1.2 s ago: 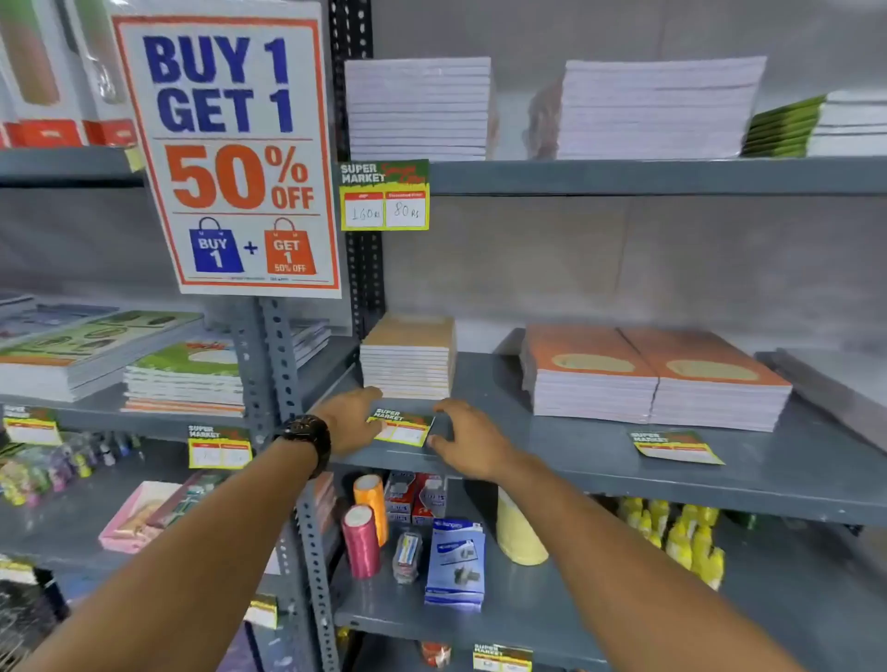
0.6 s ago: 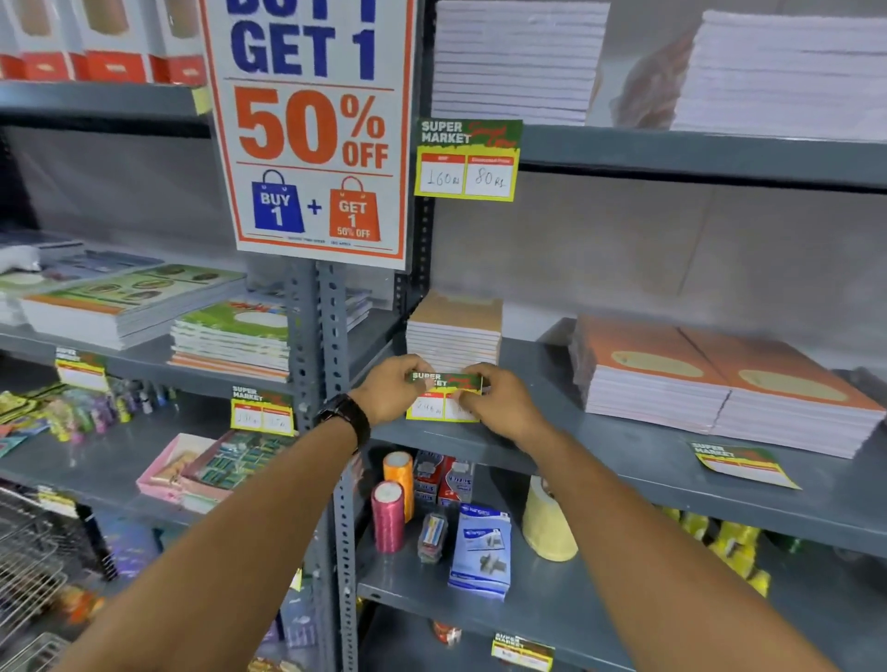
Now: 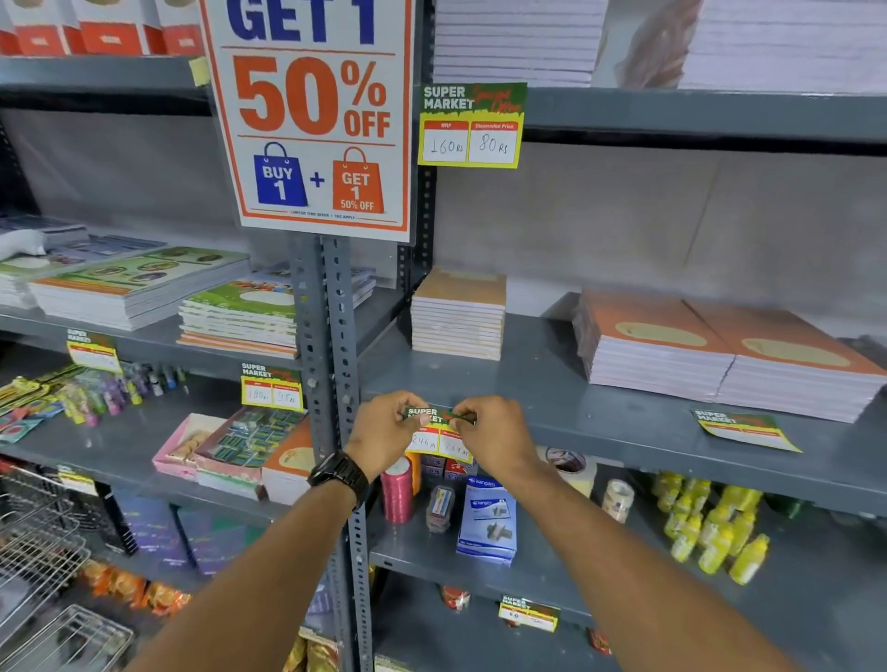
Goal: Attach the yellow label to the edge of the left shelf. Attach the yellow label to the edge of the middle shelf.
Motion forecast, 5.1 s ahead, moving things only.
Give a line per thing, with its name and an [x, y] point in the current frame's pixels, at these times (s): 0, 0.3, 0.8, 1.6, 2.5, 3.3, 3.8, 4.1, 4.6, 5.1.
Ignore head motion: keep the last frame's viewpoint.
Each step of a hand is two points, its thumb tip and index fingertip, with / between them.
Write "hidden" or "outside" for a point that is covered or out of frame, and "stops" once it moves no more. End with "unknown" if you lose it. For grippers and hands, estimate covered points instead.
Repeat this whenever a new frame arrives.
yellow and green price label: [439, 432] [436, 430] [438, 425] [450, 430] [467, 432] stops
yellow and green price label: [746, 430] [746, 430] [746, 430] [746, 430] [747, 428] [800, 484] [782, 495] [779, 492] [772, 492] [764, 491]
left hand: [427, 420]/[427, 416] [424, 415]/[423, 413] [425, 412]/[412, 405] [424, 399]/[433, 386] [736, 435]/[697, 397] [790, 468]/[790, 457] [773, 481]/[769, 475] [772, 479]/[766, 472] [750, 473]/[742, 460] [742, 474]/[740, 460]
right hand: [455, 418]/[450, 417] [454, 417]/[453, 414] [461, 414]/[467, 407] [481, 407]/[499, 416] [763, 430]/[764, 408] [814, 476]/[813, 477] [807, 491]/[795, 484] [805, 489]/[797, 487] [791, 491]/[806, 477] [782, 483]/[802, 476]

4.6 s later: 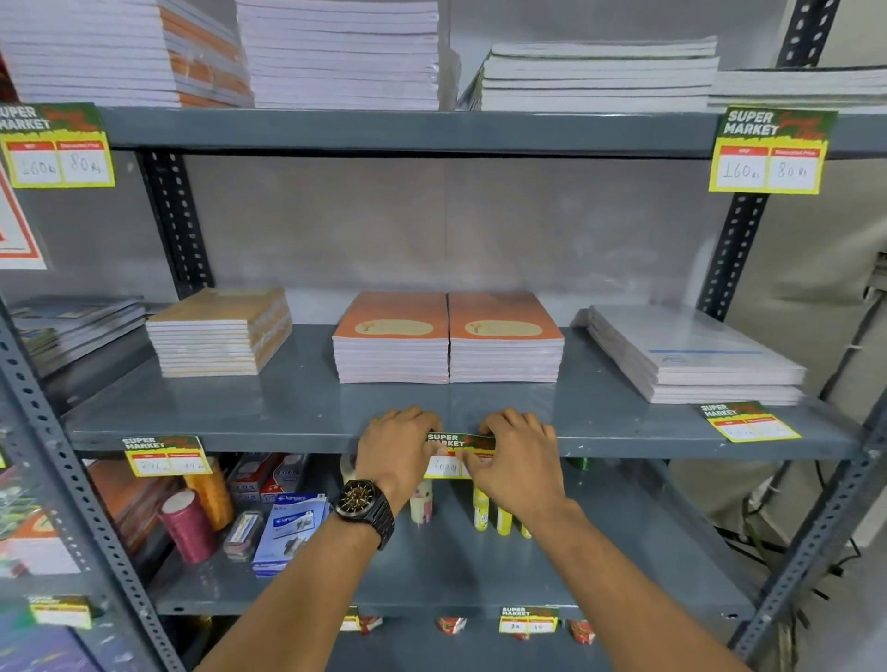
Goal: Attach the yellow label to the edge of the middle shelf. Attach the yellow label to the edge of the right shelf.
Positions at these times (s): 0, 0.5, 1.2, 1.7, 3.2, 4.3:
yellow and green price label: [748, 421] [748, 421] [748, 421] [755, 422] [783, 464] [769, 464]
left hand: [441, 441]/[438, 430] [434, 443]/[434, 431] [528, 413]/[519, 394] [730, 423]/[693, 396] [768, 450]/[757, 443] [750, 443]/[730, 425]
right hand: [464, 450]/[482, 435] [469, 445]/[484, 435] [654, 459]/[654, 432] [788, 422]/[796, 400] [787, 453]/[789, 449] [778, 458]/[788, 446]

